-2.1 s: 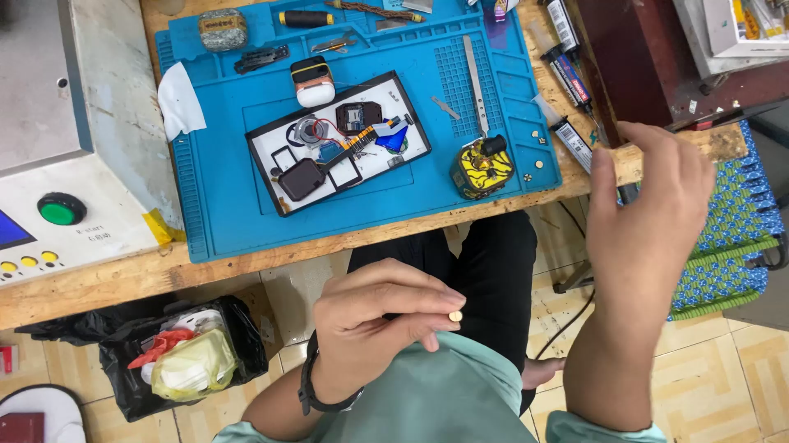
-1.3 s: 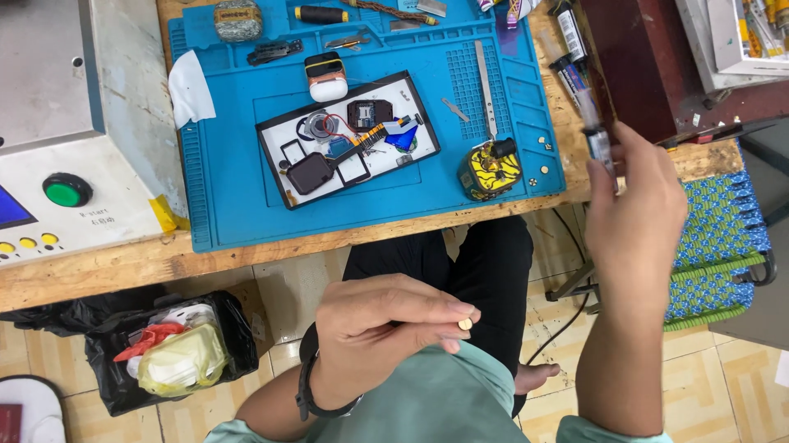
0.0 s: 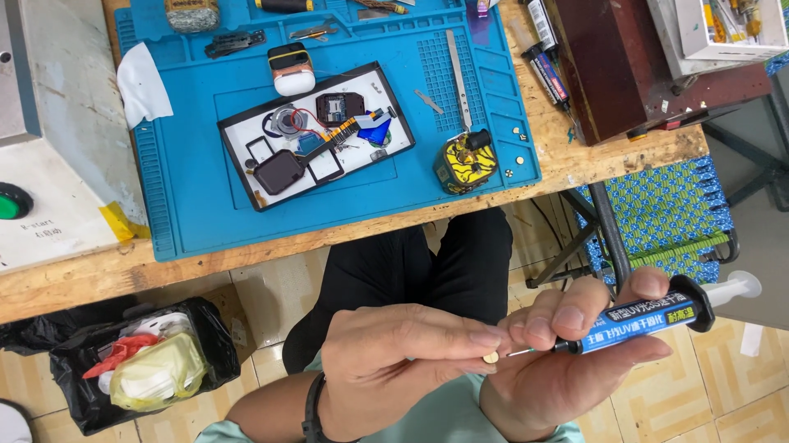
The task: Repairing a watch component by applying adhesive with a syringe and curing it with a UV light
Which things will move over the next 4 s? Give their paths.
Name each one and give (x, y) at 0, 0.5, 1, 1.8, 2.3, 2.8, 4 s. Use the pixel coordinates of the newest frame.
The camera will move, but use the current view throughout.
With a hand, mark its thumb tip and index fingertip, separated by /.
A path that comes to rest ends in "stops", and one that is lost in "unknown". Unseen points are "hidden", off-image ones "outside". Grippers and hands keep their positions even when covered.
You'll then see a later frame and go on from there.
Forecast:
right hand: (662, 350)/(644, 289) (656, 353)/(638, 295) (657, 354)/(642, 298) (656, 357)/(634, 303) (655, 358)/(632, 300) (655, 354)/(637, 294) (651, 348)/(632, 292)

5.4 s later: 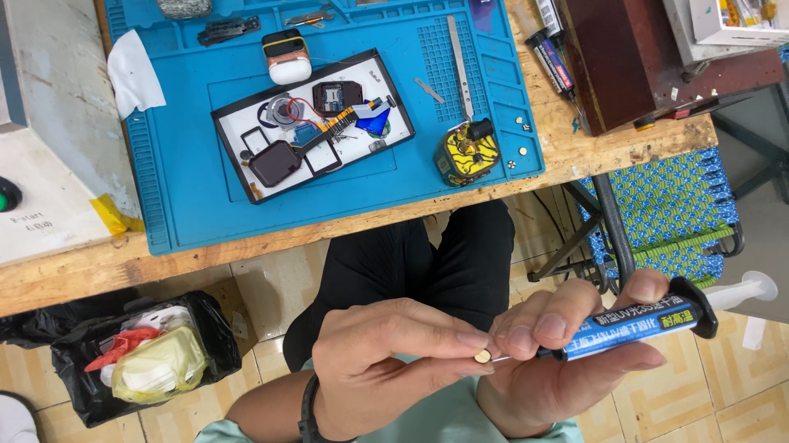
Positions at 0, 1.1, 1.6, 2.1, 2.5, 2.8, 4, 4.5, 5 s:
UV adhesive syringe with blue and black label: (635, 326) (634, 322) (631, 320) (630, 319) (630, 318) (629, 319) (624, 310) (638, 285) (602, 178)
small gold round watch component: (482, 356) (486, 362) (484, 359) (483, 357) (482, 357) (482, 357) (476, 350) (460, 305) (417, 225)
left hand: (485, 372)/(473, 346) (485, 375)/(477, 351) (481, 369)/(478, 348) (481, 368)/(478, 348) (481, 366)/(478, 346) (480, 367)/(477, 347) (478, 365)/(471, 341) (466, 316)/(460, 295) (416, 233)/(412, 221)
right hand: (651, 356)/(627, 304) (653, 350)/(637, 291) (652, 349)/(634, 293) (649, 345)/(633, 288) (650, 346)/(631, 287) (649, 348)/(635, 287) (647, 338)/(627, 278) (654, 307)/(644, 252) (594, 186)/(609, 159)

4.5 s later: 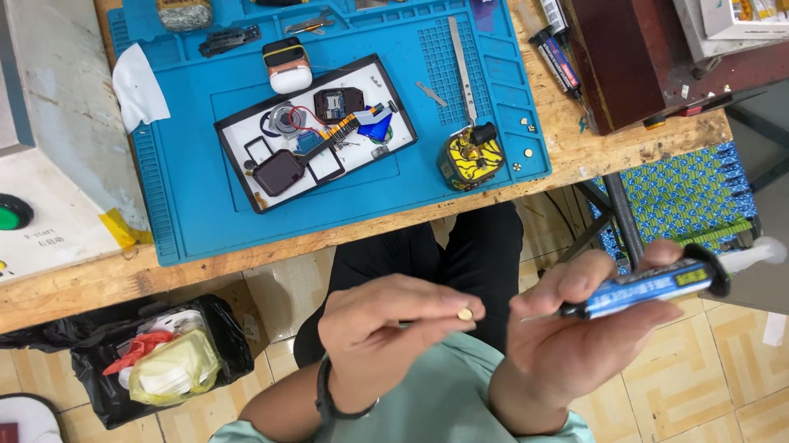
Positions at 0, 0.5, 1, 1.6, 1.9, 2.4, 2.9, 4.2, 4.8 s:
UV adhesive syringe with blue and black label: (650, 288) (612, 176) (575, 123) (568, 134) stops
yellow and black taped UV lamp: (471, 159) (471, 159) (471, 159) (471, 159) (466, 158) (524, 285) (568, 346) (588, 380) (595, 379)
small gold round watch component: (465, 314) (421, 230) (402, 245) (398, 233) (387, 224) (428, 298) (461, 335) (476, 349) (476, 348)
left hand: (471, 325)/(465, 304) (420, 238)/(416, 226) (405, 250)/(399, 239) (400, 239)/(396, 226) (392, 233)/(385, 220) (431, 306)/(427, 296) (461, 335)/(456, 318) (473, 357)/(473, 327) (472, 353)/(473, 332)
right hand: (667, 312)/(656, 254) (604, 184)/(618, 157) (564, 136)/(594, 116) (456, 164)/(499, 129) (448, 171)/(493, 123) (558, 343)/(571, 245) (610, 414)/(619, 302) outside/(652, 351) outside/(656, 352)

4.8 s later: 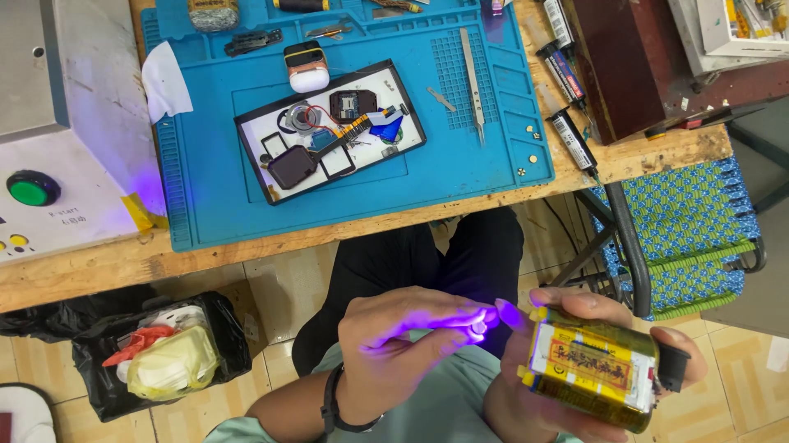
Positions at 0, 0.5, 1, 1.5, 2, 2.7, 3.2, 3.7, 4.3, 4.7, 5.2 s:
yellow and black taped UV lamp: (592, 368) (586, 371) (589, 367) (589, 364) (621, 356) (635, 337) (630, 328) (630, 328) (631, 323) (630, 323) (623, 322)
small gold round watch component: (477, 329) (478, 333) (479, 330) (483, 329) (539, 321) (551, 305) (547, 305) stops
left hand: (473, 334)/(475, 314) (469, 342)/(462, 319) (474, 339)/(472, 316) (480, 339)/(474, 317) (537, 328)/(536, 308) (548, 314)/(543, 298) (544, 309)/(544, 301) (546, 310)/(543, 296) stops
right hand: (619, 436)/(652, 343) (612, 438)/(643, 350) (613, 433)/(648, 344) (613, 433)/(647, 342) (647, 413)/(666, 345) (664, 394)/(681, 328) (656, 381)/(671, 317) (659, 380)/(668, 315) (661, 376)/(671, 308) (659, 377)/(670, 308) (654, 378)/(663, 303)

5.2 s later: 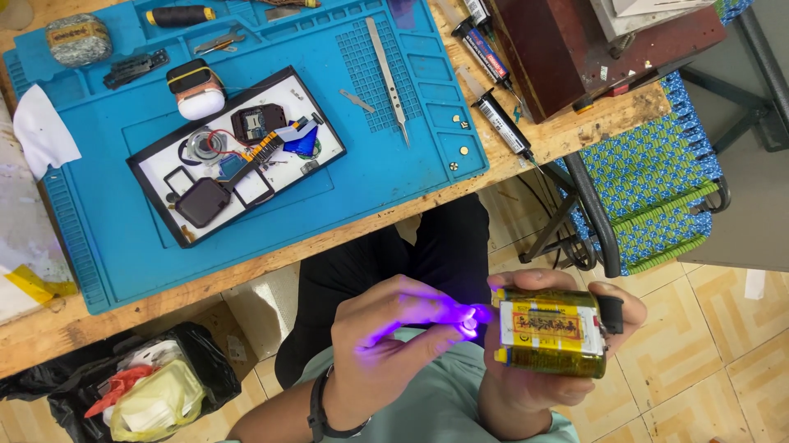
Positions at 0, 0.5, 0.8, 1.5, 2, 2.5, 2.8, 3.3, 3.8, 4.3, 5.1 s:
yellow and black taped UV lamp: (551, 331) (556, 327) (555, 334) (555, 324) (572, 314) (583, 214) (602, 238) (620, 218) (633, 217) (660, 215) (452, 171)
small gold round watch component: (469, 325) (471, 323) (470, 326) (472, 319) (478, 311) (485, 235) (449, 150) stops
left hand: (468, 328)/(464, 315) (469, 329)/(466, 320) (471, 331)/(465, 324) (471, 329)/(468, 317) (481, 317)/(477, 300) (492, 224)/(490, 211) (453, 144)/(458, 124) (452, 142)/(467, 117) (448, 138)/(457, 116) (482, 143)/(479, 135) (363, 175)/(366, 162)
right hand: (586, 387)/(597, 296) (589, 381)/(598, 292) (589, 388)/(596, 301) (583, 371)/(599, 290) (604, 373)/(612, 285) (604, 291)/(621, 222) (615, 299)/(645, 244) (638, 266)/(676, 242) (654, 261)/(684, 235) (659, 269)/(699, 226) (396, 204)/(445, 148)

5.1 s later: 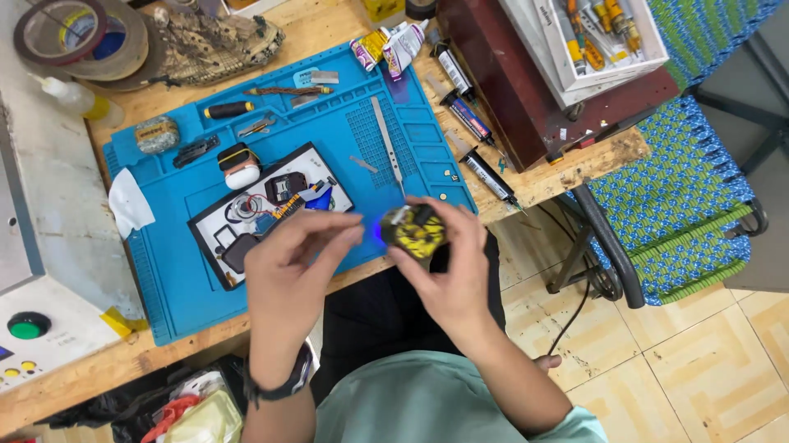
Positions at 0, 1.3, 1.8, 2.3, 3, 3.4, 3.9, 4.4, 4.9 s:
UV adhesive syringe with blue and black label: (487, 175) (543, 260) (514, 278) (538, 296) (523, 326) (522, 317) (522, 310) (514, 314) (512, 317)
yellow and black taped UV lamp: (414, 231) (334, 214) stops
small gold round watch component: hidden (361, 323) (370, 327) (368, 344) (362, 364) (364, 361) stops
left hand: (355, 232)/(358, 222) (353, 334)/(346, 311) (363, 332)/(346, 310) (361, 354)/(348, 335) (359, 383)/(335, 358) (356, 378)/(340, 352) (359, 367)/(347, 344) (357, 367)/(339, 339) (360, 372)/(337, 347)
right hand: (390, 251)/(427, 204) (483, 291)/(579, 200) (450, 304)/(598, 246) (484, 317)/(621, 269) (500, 348)/(463, 324) (490, 346)/(467, 317) (501, 329)/(466, 308) (494, 332)/(456, 313) (491, 337)/(455, 317)

